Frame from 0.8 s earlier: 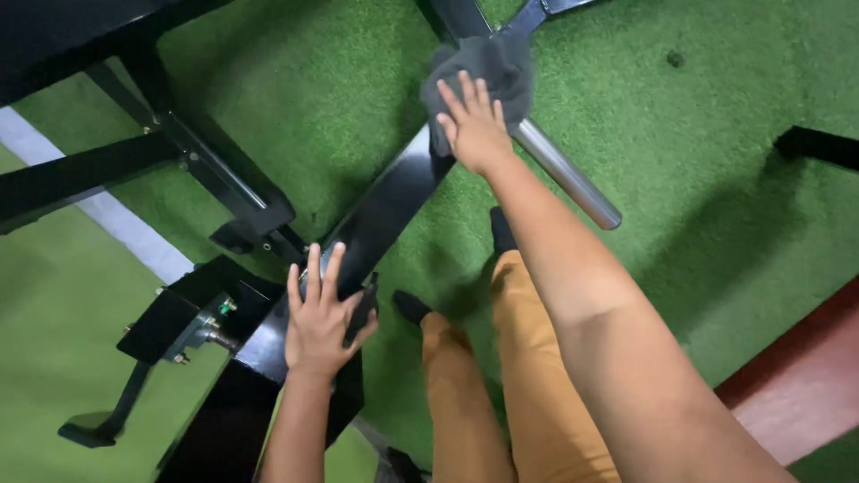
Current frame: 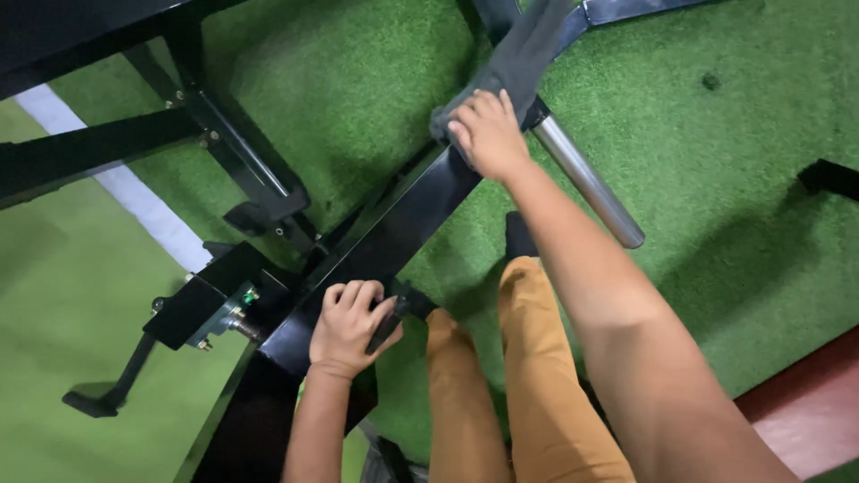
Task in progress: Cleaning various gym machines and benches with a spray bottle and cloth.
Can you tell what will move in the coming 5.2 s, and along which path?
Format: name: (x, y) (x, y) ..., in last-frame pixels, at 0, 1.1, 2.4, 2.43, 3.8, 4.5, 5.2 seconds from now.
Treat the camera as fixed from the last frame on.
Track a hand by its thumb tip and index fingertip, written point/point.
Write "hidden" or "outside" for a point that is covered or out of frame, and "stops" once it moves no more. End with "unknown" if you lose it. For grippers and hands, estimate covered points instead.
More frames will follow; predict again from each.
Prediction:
dark grey cloth: (499, 83) (537, 69) (439, 145) (452, 129) (513, 237) (514, 236) (457, 186)
black spray bottle: (387, 317) (389, 305) (389, 297) (389, 297) (430, 277) (457, 295) (476, 312)
left hand: (400, 329)/(394, 301) (400, 314)/(395, 289) (399, 308)/(395, 281) (399, 310)/(395, 281) (435, 283)/(452, 231) (471, 304)/(487, 262) (487, 318)/(503, 274)
right hand: (452, 127)/(455, 118) (513, 127)/(521, 100) (424, 190)/(455, 144) (434, 174)/(466, 130) (549, 242)/(535, 234) (540, 238)/(515, 236) (413, 250)/(403, 219)

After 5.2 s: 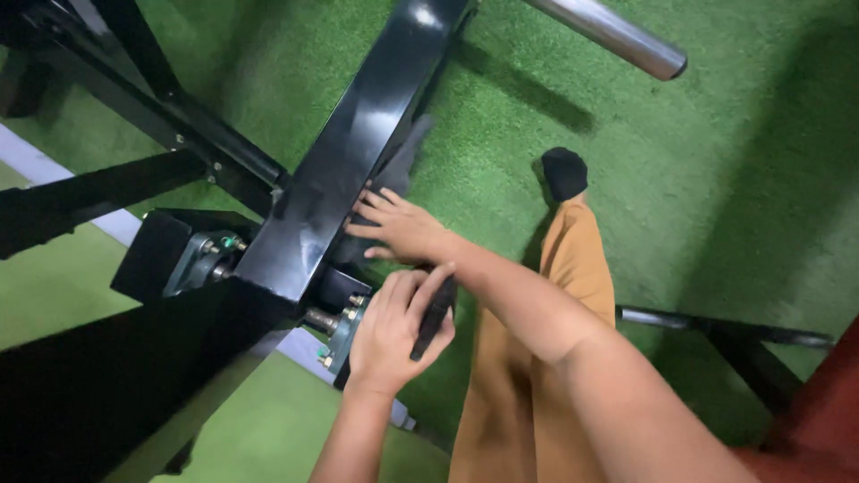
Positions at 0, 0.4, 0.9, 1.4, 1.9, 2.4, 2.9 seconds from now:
dark grey cloth: (389, 181) (418, 130) (360, 225) (454, 62) (399, 315) outside outside
black spray bottle: (432, 311) (435, 318) (432, 314) (396, 312) (368, 342) outside outside
left hand: (448, 312)/(446, 262) (453, 324)/(453, 270) (445, 315)/(441, 264) (412, 316)/(403, 267) (385, 348)/(366, 305) outside outside
right hand: (368, 261)/(346, 233) (410, 127)/(403, 104) (376, 242)/(343, 228) (454, 79)/(456, 49) (390, 296)/(371, 284) (346, 462)/(321, 442) outside

